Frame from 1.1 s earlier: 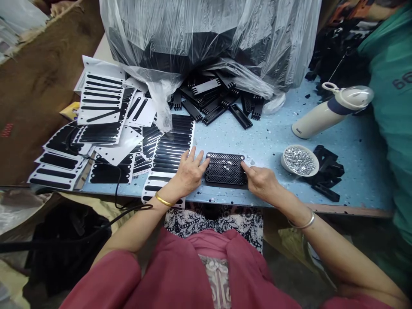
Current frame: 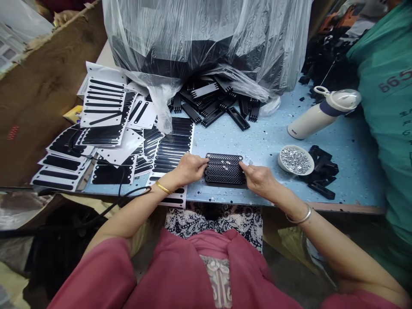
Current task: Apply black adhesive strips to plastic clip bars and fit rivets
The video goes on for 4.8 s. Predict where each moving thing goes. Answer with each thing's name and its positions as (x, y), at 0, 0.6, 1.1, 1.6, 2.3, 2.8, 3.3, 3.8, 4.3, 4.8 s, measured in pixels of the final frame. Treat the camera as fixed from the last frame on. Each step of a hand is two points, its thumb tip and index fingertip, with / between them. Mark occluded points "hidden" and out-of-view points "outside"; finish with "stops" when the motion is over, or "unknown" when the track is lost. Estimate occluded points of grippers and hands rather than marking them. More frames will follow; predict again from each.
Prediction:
left hand: (205, 165)/(208, 164) (207, 161)/(210, 162) (207, 160)/(211, 162) (205, 161)/(210, 159) (198, 167)/(208, 162) (201, 165)/(209, 161) (211, 168)/(219, 165) (207, 166)/(216, 160) (207, 169)/(217, 165) (211, 167)/(217, 161)
right hand: (248, 174)/(239, 163) (246, 173)/(238, 163) (246, 172)/(239, 163) (246, 172)/(239, 164) (246, 172)/(239, 163) (243, 169)/(236, 163) (243, 173)/(232, 166) (245, 175)/(233, 167) (248, 178)/(233, 167) (256, 178)/(241, 169)

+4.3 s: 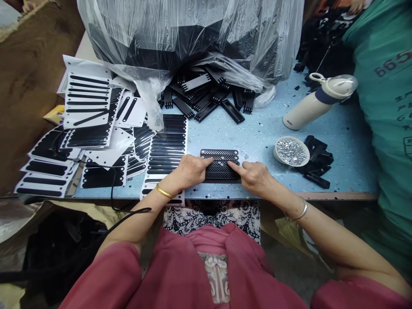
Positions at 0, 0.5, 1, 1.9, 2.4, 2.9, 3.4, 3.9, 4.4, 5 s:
left hand: (202, 166)/(212, 161) (205, 164)/(212, 157) (204, 165)/(212, 156) (204, 167)/(212, 163) (197, 169)/(210, 160) (188, 172)/(202, 162) (195, 174)/(203, 163) (203, 166)/(202, 167) (202, 163)/(204, 162) (196, 168)/(204, 164)
right hand: (244, 172)/(229, 162) (252, 173)/(237, 164) stops

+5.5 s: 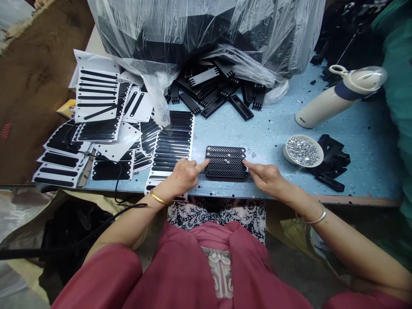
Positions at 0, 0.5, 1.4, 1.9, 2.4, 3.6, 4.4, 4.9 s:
left hand: (192, 170)/(208, 160) (189, 166)/(208, 160) (207, 160)/(210, 162) (208, 160)/(207, 160) (209, 159)/(205, 159) (216, 167)/(217, 166) (210, 172)/(218, 166) (210, 172)/(219, 166)
right hand: (250, 170)/(241, 162) (251, 170)/(241, 162) (246, 168)/(240, 163) (246, 166)/(240, 163) (244, 163)/(241, 160) (235, 168)/(229, 164) (255, 178)/(241, 167) (257, 178)/(242, 169)

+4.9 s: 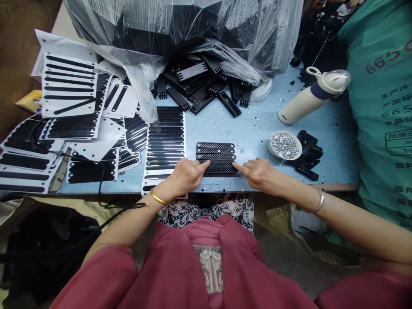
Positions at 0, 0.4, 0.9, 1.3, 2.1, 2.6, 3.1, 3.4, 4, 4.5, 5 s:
left hand: (201, 168)/(209, 162) (202, 168)/(209, 162) (191, 170)/(198, 164) (190, 172)/(198, 164) (193, 172)/(199, 164) (194, 172)/(199, 164) (194, 172)/(200, 164) (194, 171)/(199, 164) (194, 172)/(199, 164) (199, 172)/(200, 165) (200, 172)/(201, 165)
right hand: (246, 172)/(232, 164) (244, 172)/(231, 164) (245, 173)/(231, 165) (239, 169)/(231, 165) (230, 166)/(235, 163) (235, 164)/(234, 167) (232, 163)/(233, 166) (233, 162)/(234, 166) (230, 162)/(237, 166) (229, 162)/(237, 167) (237, 157)/(239, 162)

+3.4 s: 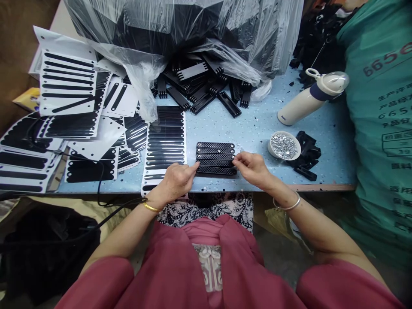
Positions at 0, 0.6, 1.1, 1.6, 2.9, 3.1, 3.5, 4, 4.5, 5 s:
small silver rivet: (220, 151) (220, 151) (220, 151) (220, 151) (233, 167) (233, 167) hidden hidden hidden hidden
left hand: (193, 171)/(199, 164) (194, 172)/(199, 164) (199, 172)/(200, 165) (199, 172)/(200, 165) (200, 173)/(203, 171) (200, 173)/(203, 171) (201, 173)/(204, 172) (201, 172)/(202, 175) (201, 172)/(204, 171) (192, 174)/(195, 170)
right hand: (232, 163)/(233, 166) (229, 162)/(237, 166) (228, 162)/(237, 167) (237, 157)/(238, 162) (235, 170)/(231, 170) (235, 170)/(231, 170) (237, 168)/(236, 166) (230, 168)/(235, 169) (257, 159)/(255, 157) (283, 145)/(281, 146)

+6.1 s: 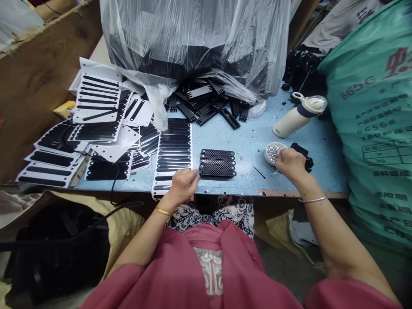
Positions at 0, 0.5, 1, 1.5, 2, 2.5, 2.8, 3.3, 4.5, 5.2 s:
black adhesive strip: (165, 192) (165, 192) (165, 192) (165, 192) (165, 192) (165, 192) (165, 192) (165, 192) (174, 210) (175, 209)
left hand: (198, 175)/(199, 174) (198, 176)/(201, 174) (203, 178)/(207, 173) (198, 181)/(206, 172) (197, 181)/(204, 172) (192, 180)/(204, 173) (181, 174)/(184, 166) (151, 193)/(151, 199) (161, 215)/(164, 215) (162, 212)/(164, 214)
right hand: (280, 157)/(280, 158) (232, 169)/(230, 172) (214, 173)/(212, 177) (228, 183)/(220, 173) (228, 184)/(219, 174) (227, 185)/(218, 173) (226, 181)/(220, 173) (227, 196)/(224, 194) (168, 216)/(166, 211) (173, 208)/(171, 207)

